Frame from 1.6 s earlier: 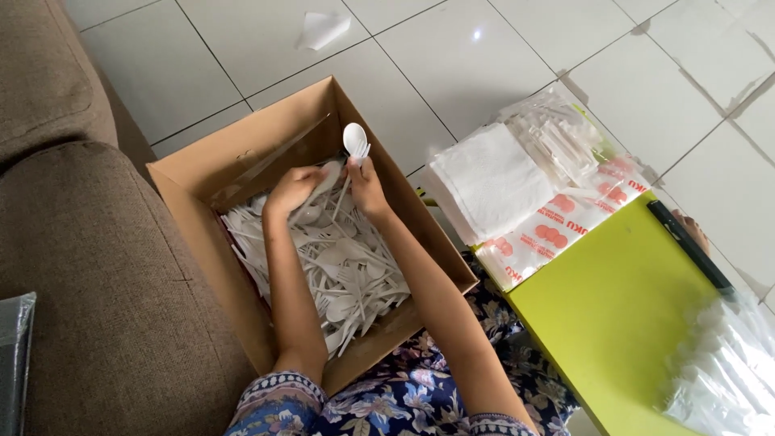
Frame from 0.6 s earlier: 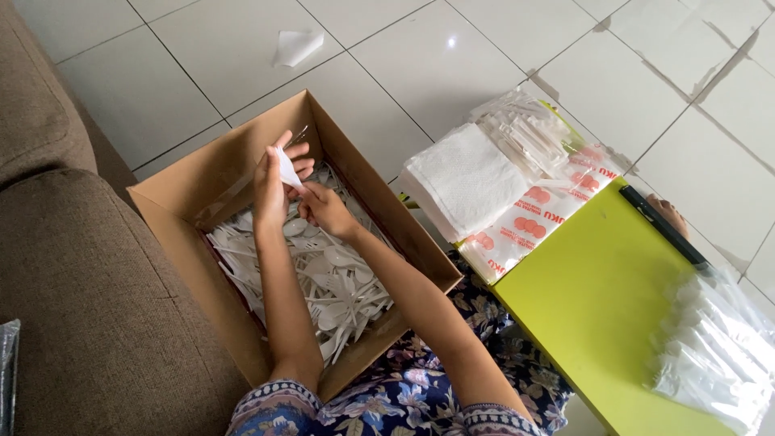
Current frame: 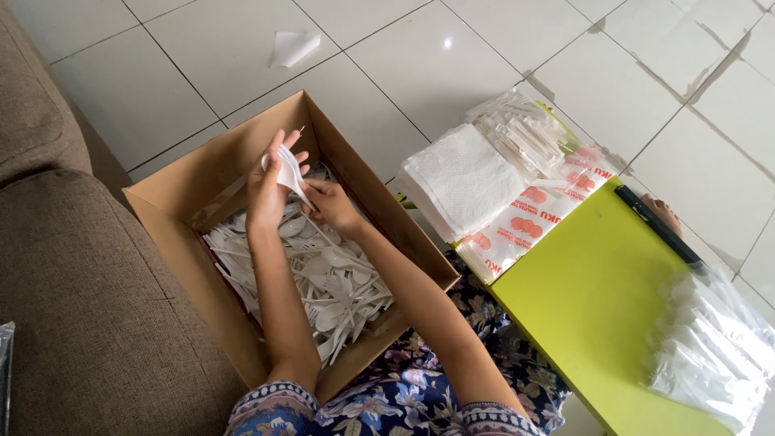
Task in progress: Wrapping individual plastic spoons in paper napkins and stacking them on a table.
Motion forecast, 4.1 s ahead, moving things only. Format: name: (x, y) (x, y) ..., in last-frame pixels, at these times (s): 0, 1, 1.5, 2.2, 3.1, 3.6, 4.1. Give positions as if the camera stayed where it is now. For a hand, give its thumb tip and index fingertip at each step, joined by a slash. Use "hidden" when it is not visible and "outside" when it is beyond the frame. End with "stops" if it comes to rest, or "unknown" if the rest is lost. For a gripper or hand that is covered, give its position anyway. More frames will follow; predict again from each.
white plastic spoon: (292, 177) (270, 194) (277, 178) (208, 186) (247, 197) (254, 200) (481, 197)
white plastic fork: (293, 179) (271, 194) (278, 181) (280, 177) (247, 195) (255, 200) (481, 197)
left hand: (273, 151)/(279, 129) (230, 145)/(247, 157) (271, 152)/(267, 125) (185, 168)/(174, 150) (200, 150)/(227, 168) (170, 158)/(214, 187) (453, 196)/(460, 155)
right hand: (302, 184)/(291, 184) (287, 210)/(275, 200) (287, 194)/(275, 193) (300, 192)/(296, 193) (275, 224)/(267, 211) (279, 215)/(269, 214) (486, 213)/(475, 206)

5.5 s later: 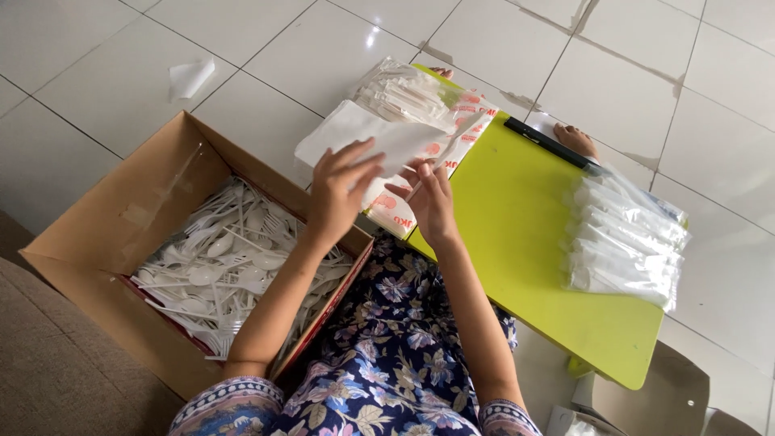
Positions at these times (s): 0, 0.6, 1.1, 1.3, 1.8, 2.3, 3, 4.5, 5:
white plastic spoon: hidden (573, 204) (583, 224) (555, 212) (517, 213) (489, 220) (489, 245) stops
white plastic fork: hidden (573, 204) (583, 224) (555, 214) (518, 214) (489, 220) (489, 245) stops
white paper napkin: (369, 139) (514, 193) (499, 216) (500, 217) (506, 217) (514, 214) (511, 216) stops
left hand: (377, 167)/(384, 155) (502, 250)/(504, 174) (506, 271)/(503, 246) (500, 270)/(502, 247) (478, 249)/(499, 241) (489, 247)/(511, 248) (478, 242)/(482, 245) (471, 237)/(475, 238) (468, 237)/(475, 240)
right hand: (424, 166)/(418, 164) (526, 225)/(544, 226) (560, 253)/(566, 250) (552, 253)/(545, 242) (523, 249)/(530, 232) (510, 252)/(511, 241) (503, 257)/(501, 248) (533, 271)/(526, 253) (527, 269)/(520, 255)

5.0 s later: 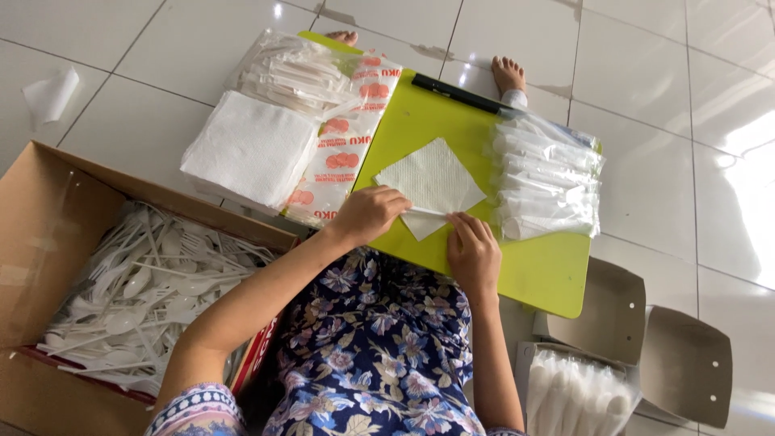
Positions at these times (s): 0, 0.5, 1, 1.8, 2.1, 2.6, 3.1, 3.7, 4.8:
white plastic spoon: (419, 212) (420, 212) (419, 210) (415, 210) hidden hidden hidden (406, 208) (404, 195)
white plastic fork: (419, 212) (420, 212) (419, 210) (415, 210) hidden hidden hidden (406, 208) (404, 195)
left hand: (399, 209)/(406, 210) (398, 211)/(403, 209) (402, 211)/(405, 209) (394, 210)/(403, 211) (392, 208)/(403, 209) (392, 204)/(407, 207) (389, 207)/(404, 209) (393, 209)/(402, 208) (376, 188)/(379, 178)
right hand: (458, 228)/(449, 216) (457, 229)/(446, 218) (458, 225)/(449, 214) (437, 223)/(434, 209) (432, 215)/(422, 208) (424, 201)/(422, 197) (414, 216)/(416, 206) (439, 210)/(432, 206) (450, 212)/(442, 206)

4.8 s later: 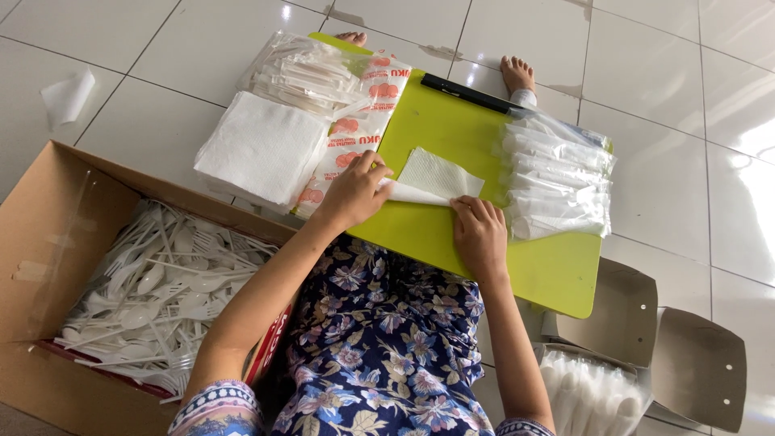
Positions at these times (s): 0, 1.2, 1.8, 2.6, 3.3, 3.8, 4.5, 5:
white plastic spoon: (414, 194) (417, 192) (415, 193) (411, 193) (423, 199) (416, 204) (406, 226) (410, 211)
white plastic fork: (414, 194) (417, 192) (415, 193) (411, 193) (423, 199) (416, 204) (406, 226) (410, 211)
white paper napkin: (434, 180) (427, 189) (424, 192) (415, 193) (426, 201) (417, 204) (407, 226) (410, 211)
left hand: (386, 186)/(390, 176) (386, 186)/(382, 174) (384, 198)/(387, 184) (373, 197)/(380, 183) (384, 202)/(391, 185) (381, 187)/(383, 185) (377, 211)/(389, 198) (378, 198)/(380, 194)
right hand: (460, 211)/(453, 204) (463, 211)/(458, 208) (461, 212)/(459, 204) (452, 212)/(453, 201) (465, 214)/(469, 205) (447, 222)/(453, 212) (441, 222)/(443, 218) (444, 226)/(441, 217)

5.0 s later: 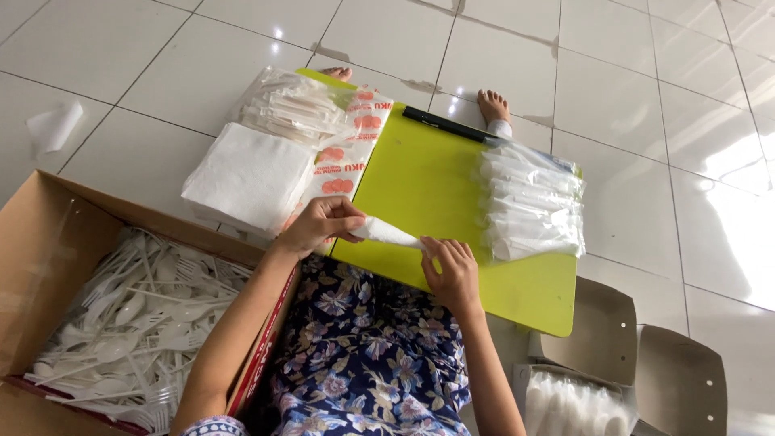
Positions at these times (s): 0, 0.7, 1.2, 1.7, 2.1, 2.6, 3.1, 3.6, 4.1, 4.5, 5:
white plastic spoon: (392, 235) (385, 227) (376, 219) (375, 224) (388, 215) (436, 191) (436, 192) (436, 191) (441, 194) (456, 195) (476, 215)
white plastic fork: (392, 235) (385, 227) (376, 219) (375, 224) (388, 215) (437, 188) (437, 189) (437, 189) (442, 192) (457, 194) (479, 215)
white paper napkin: (392, 235) (385, 227) (376, 219) (375, 224) (388, 215) (434, 196) (433, 196) (434, 196) (439, 199) (452, 199) (472, 216)
clear plastic sleeve: hidden hidden hidden hidden hidden hidden hidden hidden (294, 232) (380, 333) (385, 289)
left hand: (361, 223)/(364, 219) (357, 214)/(358, 211) (349, 208)/(350, 205) (347, 212)/(350, 209) (345, 218)/(349, 188) (302, 220)/(304, 221) (315, 235)/(315, 236) (298, 242)/(301, 245) (281, 235)/(286, 233) (358, 292)/(372, 285) (412, 237)/(413, 236)
right hand: (426, 249)/(422, 240) (423, 245)/(421, 245) (412, 240)/(411, 237) (408, 238)/(411, 234) (406, 230)/(408, 229) (408, 230)/(415, 228) (409, 232)/(415, 228) (410, 231)/(416, 229) (412, 231)/(418, 229) (418, 229)/(422, 228) (427, 225)/(432, 223)

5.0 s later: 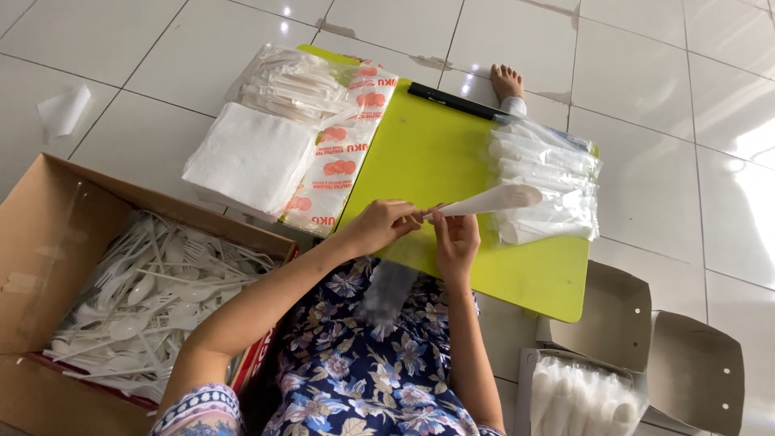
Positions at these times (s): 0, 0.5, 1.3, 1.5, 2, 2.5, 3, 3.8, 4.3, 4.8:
white plastic spoon: (488, 201) (474, 187) (477, 184) (470, 185) (457, 187) (444, 208) (421, 222) (409, 250) (443, 254) (545, 144)
white plastic fork: (490, 201) (477, 185) (479, 183) (472, 184) (459, 186) (446, 207) (423, 221) (409, 250) (443, 254) (545, 144)
white paper napkin: (483, 202) (471, 189) (472, 188) (465, 187) (453, 189) (443, 210) (421, 222) (409, 250) (443, 254) (545, 144)
clear plastic sleeve: (392, 277) (391, 270) (373, 267) (372, 267) (373, 262) (376, 254) (392, 249) (410, 257) (445, 257) (546, 142)
left hand: (420, 224)/(422, 223) (420, 226)/(419, 204) (424, 228)/(424, 200) (419, 225)/(422, 194) (421, 222)/(420, 188) (420, 235)/(420, 202) (420, 235)/(421, 205) (400, 200)/(402, 192) (408, 182)/(443, 196) (507, 121)/(505, 118)
right hand: (435, 211)/(441, 209) (426, 216)/(432, 211) (425, 213)/(430, 212) (417, 216)/(423, 214) (421, 214)/(422, 210) (438, 214)/(445, 207) (449, 210)/(459, 197) (433, 248)/(395, 239) (460, 290)/(457, 266) (591, 171)/(601, 156)

